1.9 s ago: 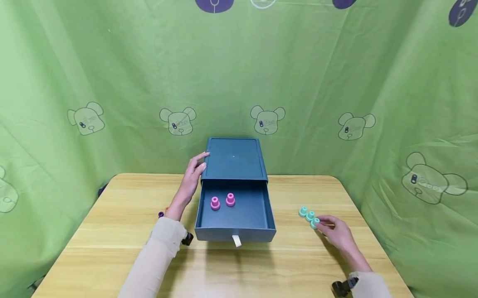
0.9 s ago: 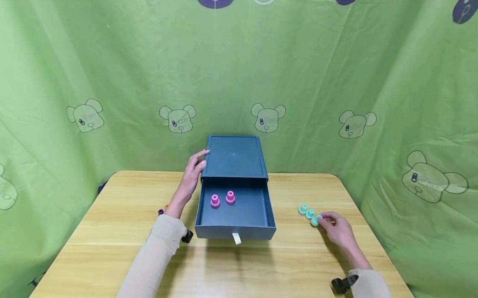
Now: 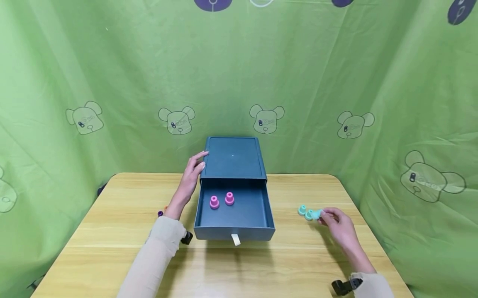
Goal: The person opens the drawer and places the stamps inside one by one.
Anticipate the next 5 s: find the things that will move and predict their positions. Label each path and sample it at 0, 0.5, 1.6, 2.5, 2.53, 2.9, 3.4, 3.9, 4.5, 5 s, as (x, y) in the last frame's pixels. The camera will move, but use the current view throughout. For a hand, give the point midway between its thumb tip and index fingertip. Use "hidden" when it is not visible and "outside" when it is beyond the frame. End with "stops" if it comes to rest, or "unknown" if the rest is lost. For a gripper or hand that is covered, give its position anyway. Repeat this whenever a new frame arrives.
teal stamp: (317, 214) (315, 212) (296, 193) (267, 191) (265, 191) (249, 193) (227, 201) (216, 210) (217, 215) (210, 219)
right hand: (332, 210) (331, 206) (312, 188) (283, 187) (282, 187) (265, 190) (243, 198) (232, 207) (232, 212) (230, 211)

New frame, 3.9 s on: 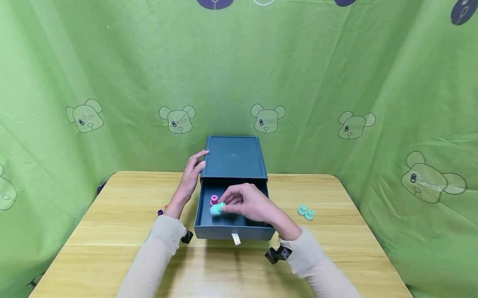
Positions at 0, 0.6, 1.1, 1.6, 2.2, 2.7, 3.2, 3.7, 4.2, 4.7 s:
teal stamp: (217, 209) (218, 215) (210, 218) stops
right hand: (233, 206) (233, 211) (230, 211) (236, 203) (290, 185) (318, 185) (332, 198) (322, 210) stops

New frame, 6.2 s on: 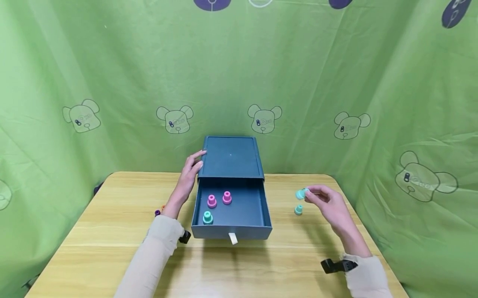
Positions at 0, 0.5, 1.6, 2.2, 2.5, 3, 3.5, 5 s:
teal stamp: (302, 194) (290, 190) (262, 193) (248, 195) (242, 197) (232, 201) (223, 203) (221, 216)
right hand: (316, 190) (305, 187) (277, 191) (262, 193) (256, 194) (246, 198) (237, 201) (234, 212)

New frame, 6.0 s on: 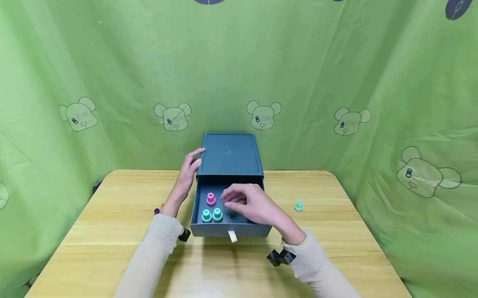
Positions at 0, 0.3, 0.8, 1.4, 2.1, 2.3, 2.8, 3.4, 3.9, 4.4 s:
right hand: (236, 201) (250, 194) (290, 188) (318, 188) (310, 201) (310, 203) (310, 204) (311, 201) (311, 198) (309, 194)

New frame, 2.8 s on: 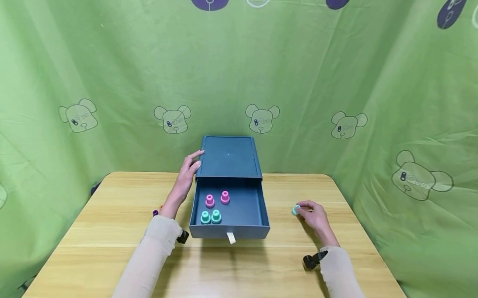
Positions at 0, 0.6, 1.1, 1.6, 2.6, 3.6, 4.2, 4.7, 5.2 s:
teal stamp: (296, 209) (296, 209) (295, 205) (293, 202) (284, 195) (277, 190) (268, 190) (257, 192) (251, 194)
right hand: (307, 206) (309, 204) (309, 200) (307, 196) (298, 191) (291, 186) (284, 186) (274, 188) (268, 190)

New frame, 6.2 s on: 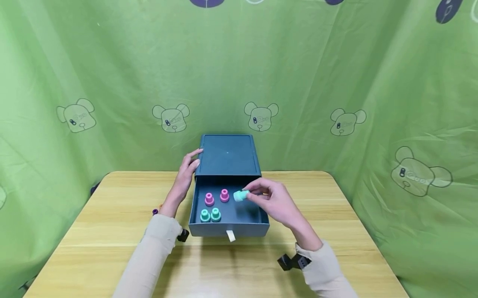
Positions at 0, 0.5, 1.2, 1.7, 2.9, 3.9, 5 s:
teal stamp: (240, 195) (236, 199) (232, 205) (232, 207) (228, 212) stops
right hand: (257, 193) (253, 197) (248, 202) (247, 205) (245, 207) (251, 198) (250, 235)

